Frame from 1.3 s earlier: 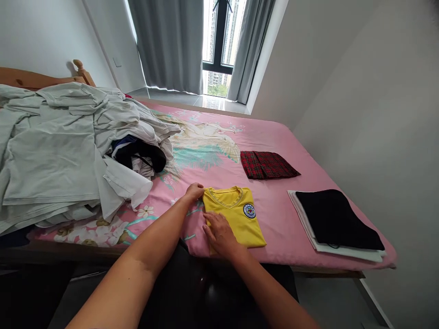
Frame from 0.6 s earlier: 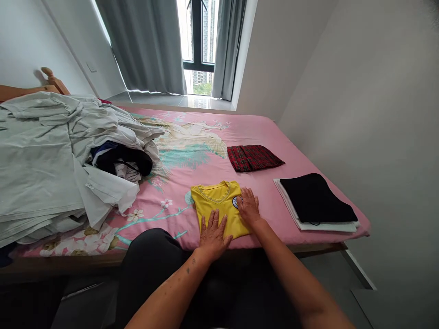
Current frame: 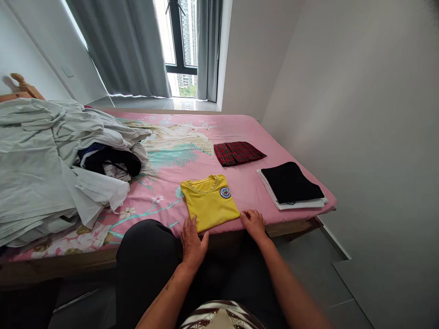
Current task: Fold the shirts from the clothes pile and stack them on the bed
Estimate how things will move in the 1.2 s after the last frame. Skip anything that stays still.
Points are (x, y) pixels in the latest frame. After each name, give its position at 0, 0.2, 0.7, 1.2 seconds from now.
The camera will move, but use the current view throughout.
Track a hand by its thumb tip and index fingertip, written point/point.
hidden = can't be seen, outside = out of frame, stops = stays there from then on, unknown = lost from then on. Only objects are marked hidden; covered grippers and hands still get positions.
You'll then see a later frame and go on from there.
left hand: (204, 232)/(195, 217) (198, 232)/(194, 228) (197, 230)/(196, 233) (199, 227)/(197, 229)
right hand: (242, 213)/(242, 214) (240, 212)/(240, 215) (237, 213)/(239, 217) (232, 213)/(233, 216)

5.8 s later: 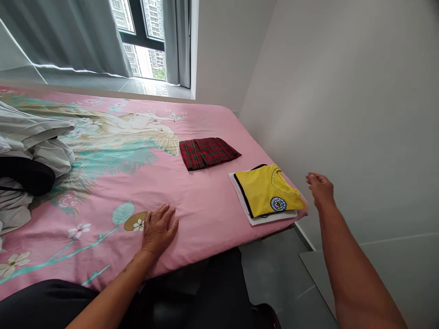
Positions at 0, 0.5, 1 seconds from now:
left hand: (176, 220)/(176, 209) (174, 227)/(175, 215) (164, 230)/(167, 218)

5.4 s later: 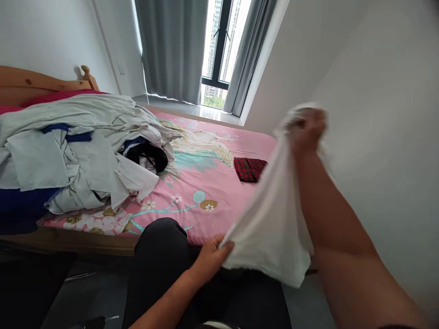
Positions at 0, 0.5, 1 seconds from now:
white printed T-shirt: (274, 215) (238, 206) (238, 206)
left hand: (233, 245)/(233, 250) (206, 248)/(205, 229) (207, 250)/(220, 242)
right hand: (282, 109)/(274, 104) (260, 229)/(259, 226) (236, 274)/(234, 274)

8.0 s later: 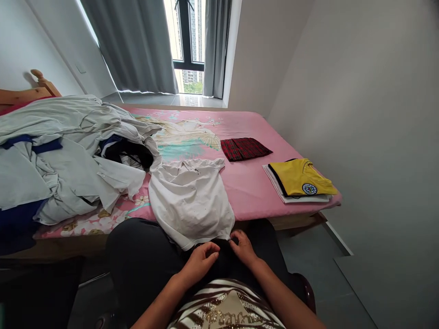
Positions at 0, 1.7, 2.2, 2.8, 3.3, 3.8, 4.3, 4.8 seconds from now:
white printed T-shirt: (192, 201) (184, 207) (206, 194) (242, 174) (225, 185) stops
right hand: (232, 240)/(231, 239) (222, 194)/(223, 195) unknown

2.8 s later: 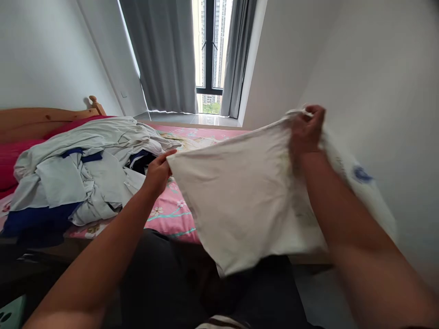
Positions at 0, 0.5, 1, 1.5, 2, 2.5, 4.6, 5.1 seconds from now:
white printed T-shirt: (257, 196) (238, 205) (236, 209) (237, 207) (236, 207) (236, 206) hidden (259, 144)
left hand: (176, 159)/(173, 153) (204, 252)/(200, 256) (208, 253)/(209, 249) (204, 244)/(205, 237) (213, 261)/(209, 252) (210, 254)/(208, 250) unknown
right hand: (314, 121)/(316, 113) (292, 232)/(294, 228) (278, 255)/(278, 250) (278, 253)/(277, 250) (293, 237)/(294, 239) (296, 223)/(296, 230) unknown

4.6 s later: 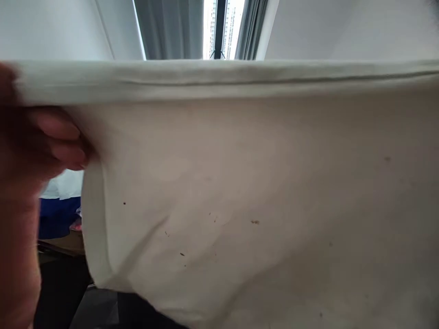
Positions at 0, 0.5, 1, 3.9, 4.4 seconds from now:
white printed T-shirt: hidden (261, 145) (234, 219) (274, 178) hidden

